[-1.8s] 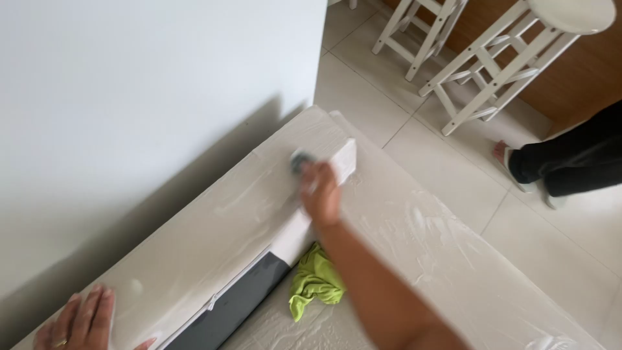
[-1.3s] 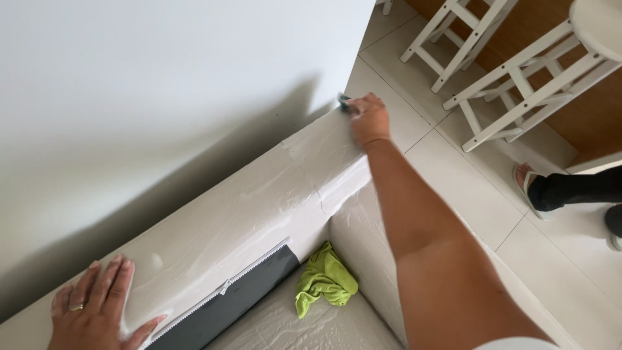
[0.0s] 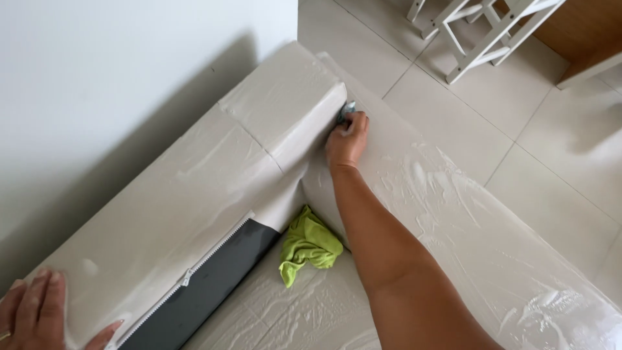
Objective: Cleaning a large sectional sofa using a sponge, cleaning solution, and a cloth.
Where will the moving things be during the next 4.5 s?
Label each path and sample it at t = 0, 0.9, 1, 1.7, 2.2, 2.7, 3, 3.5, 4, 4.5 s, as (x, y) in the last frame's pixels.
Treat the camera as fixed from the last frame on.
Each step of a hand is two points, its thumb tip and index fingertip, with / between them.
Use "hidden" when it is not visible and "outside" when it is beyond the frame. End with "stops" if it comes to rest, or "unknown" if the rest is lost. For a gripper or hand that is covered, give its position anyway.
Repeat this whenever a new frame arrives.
dark green scouring sponge: (347, 113) (288, 176) (278, 198) (388, 242) (391, 256) (422, 296) (363, 259) (401, 306) (413, 302) (458, 330)
left hand: (105, 322)/(54, 275) (105, 327)/(57, 280) (103, 328)/(55, 281) (80, 335)/(24, 310) (330, 301)/(327, 281) (428, 308)/(413, 297) (379, 278)/(365, 269) (419, 322)/(408, 314) (431, 318)/(418, 311) (472, 348)/(452, 340)
right hand: (336, 138)/(340, 125) (294, 191)/(294, 180) (285, 210)/(283, 199) (393, 257)/(388, 253) (418, 284)/(416, 257) (433, 261)/(423, 230) (427, 260)/(419, 228) (403, 264)/(394, 224) (449, 297)/(435, 256) (448, 305)/(432, 263)

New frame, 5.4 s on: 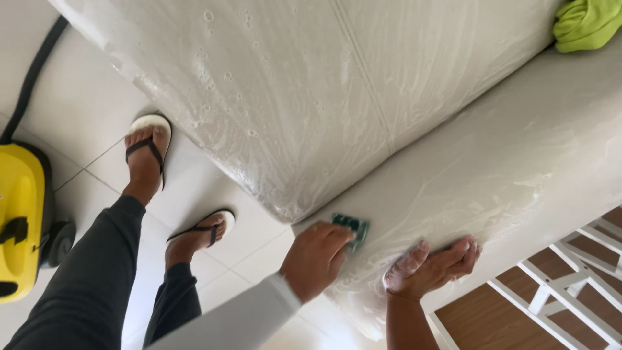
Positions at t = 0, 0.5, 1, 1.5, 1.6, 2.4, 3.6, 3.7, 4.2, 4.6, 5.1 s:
dark green scouring sponge: (351, 230) (360, 245) (377, 207) (428, 193) (508, 172) (427, 213) (468, 174) (415, 212) (440, 171) (325, 191) (317, 222)
left hand: (347, 247)/(351, 234) (358, 253)/(367, 245) (366, 217)/(375, 208) (422, 215)/(438, 199) (472, 199)/(492, 183) (412, 220)/(432, 207) (452, 194)/(472, 179) (418, 222)/(436, 208) (422, 195)/(449, 172) (310, 207)/(321, 193) (307, 247)/(316, 231)
right hand: (427, 242)/(468, 238) (425, 244)/(466, 237) (427, 241)/(469, 233) (429, 239)/(472, 232) (428, 238)/(473, 231) (431, 244)/(471, 226) (440, 238)/(481, 223) (441, 237)/(479, 223) (432, 231)/(471, 215) (438, 215)/(472, 202) (440, 223)/(470, 205)

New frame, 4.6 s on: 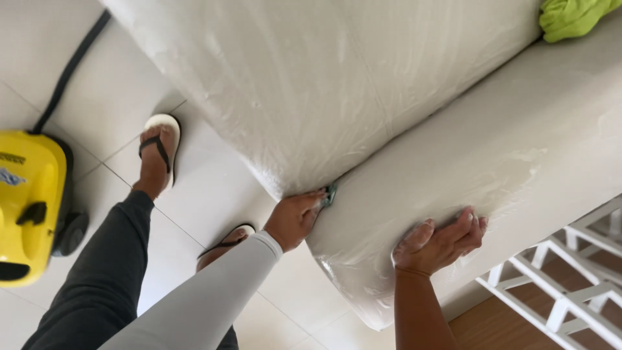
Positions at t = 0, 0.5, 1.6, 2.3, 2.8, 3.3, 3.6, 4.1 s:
dark green scouring sponge: (328, 195) (319, 225) (293, 210) (330, 155) (434, 101) (407, 103) (372, 108) (392, 161)
left hand: (313, 210)/(324, 197) (310, 247)/(319, 232) (287, 230)/(293, 212) (303, 178)/(321, 167) (412, 96)/(433, 91) (392, 98)/(393, 101) (369, 91)/(380, 97) (422, 75)/(437, 60)
right hand: (436, 218)/(469, 208) (438, 226)/(466, 210) (435, 214)/(467, 203) (439, 208)/(463, 198) (458, 219)/(492, 209) (461, 225)/(497, 214) (455, 224)/(489, 215) (380, 167)/(393, 165)

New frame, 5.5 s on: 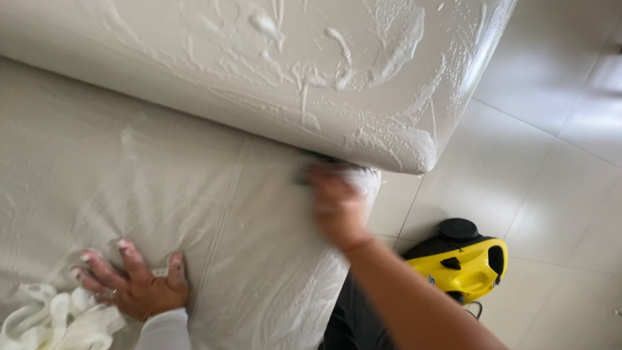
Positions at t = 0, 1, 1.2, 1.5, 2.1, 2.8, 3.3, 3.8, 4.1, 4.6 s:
dark green scouring sponge: (317, 167) (348, 203) (166, 113) (240, 171) (2, 90) (236, 211) (74, 147) (30, 83) (38, 83) (167, 143)
lime green cloth: (13, 154) (13, 154) outside (23, 251) (29, 264) (31, 265) (21, 256) (32, 239) (43, 252) (34, 256)
left hand: (177, 255)/(123, 238) (30, 95)/outside outside (55, 263)/outside (77, 277)/(24, 289) (72, 273)/(19, 269) (73, 267)/(28, 274) (94, 262)/(45, 258) (90, 256)/(38, 260) (92, 259)/(48, 252)
right hand: (313, 194)/(302, 174) (349, 214)/(334, 204) (192, 140)/(165, 120) (255, 183)/(228, 170) (86, 123)/(23, 102) (244, 203)/(218, 190) (105, 151)/(74, 149) (53, 92)/(40, 77) (70, 120)/(46, 85) (192, 134)/(144, 100)

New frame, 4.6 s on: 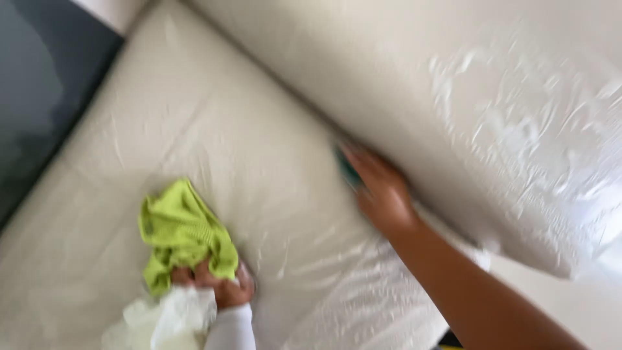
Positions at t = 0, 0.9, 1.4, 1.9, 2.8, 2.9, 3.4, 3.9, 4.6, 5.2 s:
dark green scouring sponge: (348, 167) (471, 252) (370, 223) (342, 271) (311, 295) (312, 281) (378, 182) (333, 202) (349, 183) (236, 242)
lime green cloth: (185, 233) (204, 216) (182, 274) outside outside stops
white mesh bath pouf: (170, 321) (170, 321) outside outside outside outside outside outside outside hidden
left hand: (239, 247)/(220, 233) (236, 248)/(207, 234) (182, 327)/(169, 326) outside (336, 280)/(323, 266) (340, 278)/(325, 265) (372, 217)/(369, 193) (341, 220)/(332, 200) (324, 219)/(317, 195) (264, 241)/(247, 231)
right hand: (365, 164)/(349, 132) (430, 273)/(446, 278) (370, 258)/(363, 226) (367, 295)/(353, 255) (477, 162)/(506, 109) (478, 161)/(509, 107) (486, 155)/(512, 105) (453, 152)/(471, 84) (373, 117)/(387, 24) (360, 128)/(374, 39)

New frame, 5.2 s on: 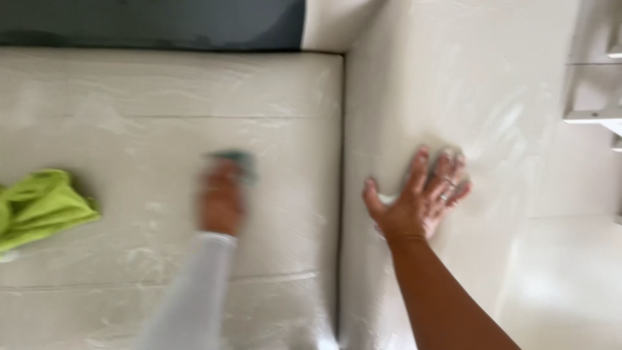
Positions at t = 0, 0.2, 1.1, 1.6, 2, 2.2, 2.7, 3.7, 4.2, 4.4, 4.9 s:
dark green scouring sponge: (233, 165) (284, 161) (173, 136) (165, 125) (139, 148) (207, 134) (176, 164) (322, 155) (274, 220) (275, 234) (293, 266)
left hand: (246, 184)/(246, 167) (284, 184)/(277, 164) (210, 153)/(201, 137) (202, 137)/(184, 124) (154, 162)/(142, 147) (227, 156)/(211, 141) (214, 185)/(201, 169) (316, 189)/(325, 168) (267, 241)/(257, 225) (264, 259)/(262, 242) (283, 290)/(281, 274)
right hand: (374, 176)/(426, 138) (368, 176)/(422, 135) (376, 173)/(402, 128) (375, 167)/(394, 125) (379, 161)/(395, 120) (379, 159)/(396, 119) (380, 154)/(397, 113) (376, 147)/(390, 105) (379, 223)/(418, 182) (377, 218)/(417, 177) (378, 222)/(407, 178)

